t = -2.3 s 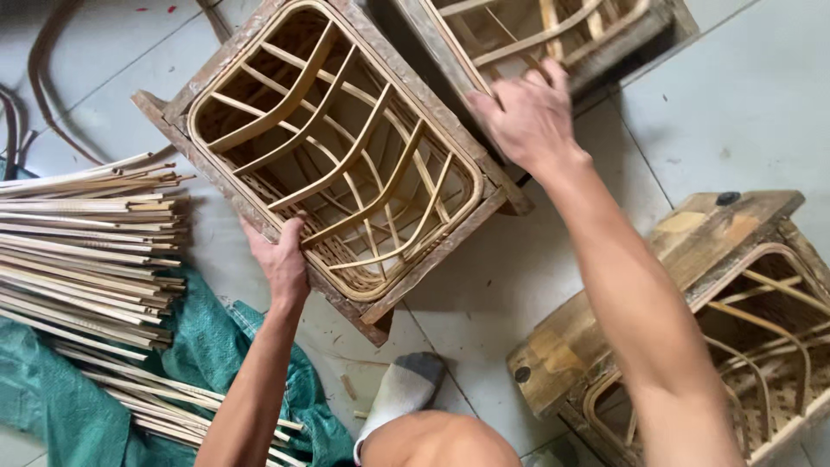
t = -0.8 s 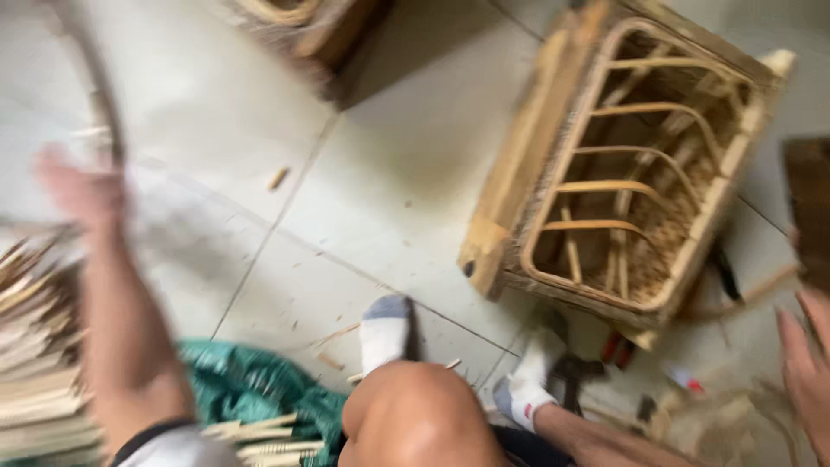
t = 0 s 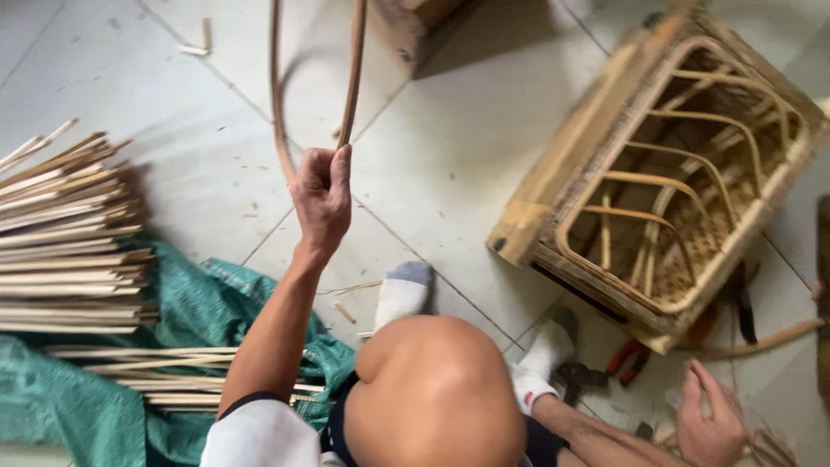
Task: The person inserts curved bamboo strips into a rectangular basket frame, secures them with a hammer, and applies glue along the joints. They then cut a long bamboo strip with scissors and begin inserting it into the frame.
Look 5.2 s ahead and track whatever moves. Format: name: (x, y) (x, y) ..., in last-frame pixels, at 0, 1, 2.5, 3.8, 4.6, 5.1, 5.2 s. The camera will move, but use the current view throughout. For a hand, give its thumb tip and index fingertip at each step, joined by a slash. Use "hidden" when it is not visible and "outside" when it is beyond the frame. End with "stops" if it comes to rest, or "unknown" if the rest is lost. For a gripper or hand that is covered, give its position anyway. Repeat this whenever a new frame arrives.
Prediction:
bent bamboo hoop: (318, 65) (571, 256) (584, 272) (739, 295) (700, 261) (624, 260) (618, 260)
dark-bladed knife: hidden hidden hidden outside (652, 416) (612, 426) (609, 425)
left hand: (344, 150)/(342, 169) (503, 272)/(499, 263) (491, 270)/(498, 255) (616, 317)/(633, 307) (535, 364)/(538, 352) (546, 348)/(555, 334) (536, 345)/(552, 330)
right hand: (689, 370)/(693, 365) (618, 418)/(621, 409) outside outside (660, 354)/(635, 326) (613, 389)/(604, 342) (611, 389)/(600, 342)

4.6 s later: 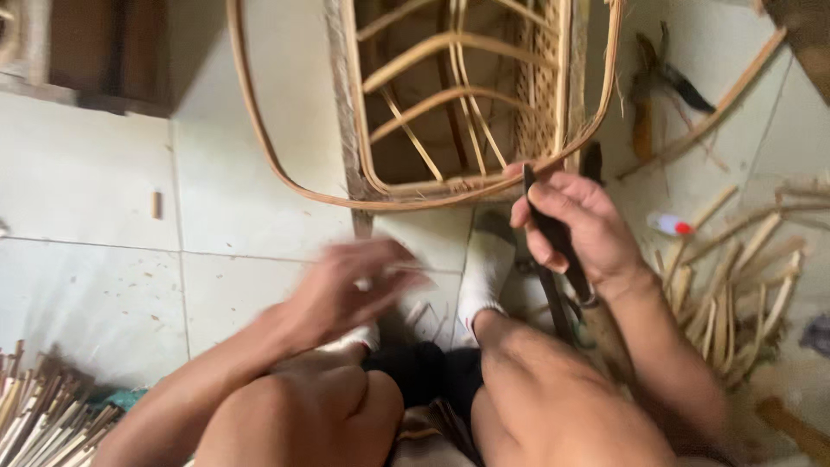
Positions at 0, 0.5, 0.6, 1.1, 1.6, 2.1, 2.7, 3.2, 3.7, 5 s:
bent bamboo hoop: (421, 91) (358, 138) (355, 143) (347, 157) (341, 159) (327, 205) (325, 226) (293, 163) (350, 152) (161, 286)
dark-bladed knife: (567, 257) (539, 293) (535, 293) (520, 293) (516, 295) (505, 312) (517, 311) hidden hidden hidden
left hand: (424, 283)/(428, 268) (435, 258)/(432, 240) (426, 260)/(429, 238) (406, 281)/(412, 257) (433, 279)/(442, 243) (396, 297)/(421, 254) (386, 312)/(414, 271) (373, 260)/(396, 231) (390, 276)/(414, 252) (354, 248)/(352, 226)
right hand: (540, 189)/(508, 175) (508, 259)/(490, 211) (504, 260)/(485, 214) (491, 268)/(473, 226) (482, 263)/(462, 235) (475, 287)/(450, 258) (497, 289)/(472, 263) (583, 259)/(570, 249) (520, 279)/(518, 264) (440, 202)/(442, 200)

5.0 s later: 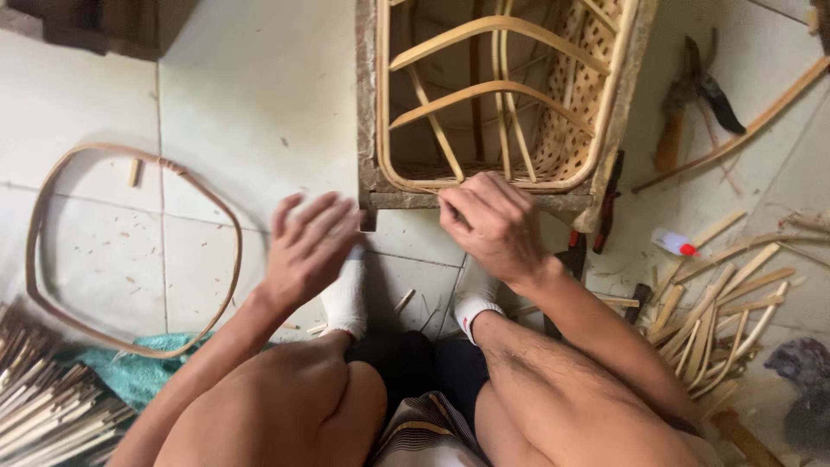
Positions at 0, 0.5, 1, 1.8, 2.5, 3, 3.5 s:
thin bamboo sliver: (434, 189) (508, 199) (498, 201) (511, 203) (508, 196) (506, 195) (529, 198)
left hand: (352, 236)/(353, 215) (445, 254)/(473, 231) (447, 257)/(471, 236) (447, 251)/(470, 227) (462, 242)/(477, 217) (458, 241)/(483, 213) (471, 239)/(518, 213)
right hand: (449, 200)/(452, 199) (534, 211)/(542, 209) (514, 207)/(518, 204) (545, 209)/(548, 210) (531, 205)/(533, 202) (532, 205)/(535, 198) (551, 203)/(555, 197)

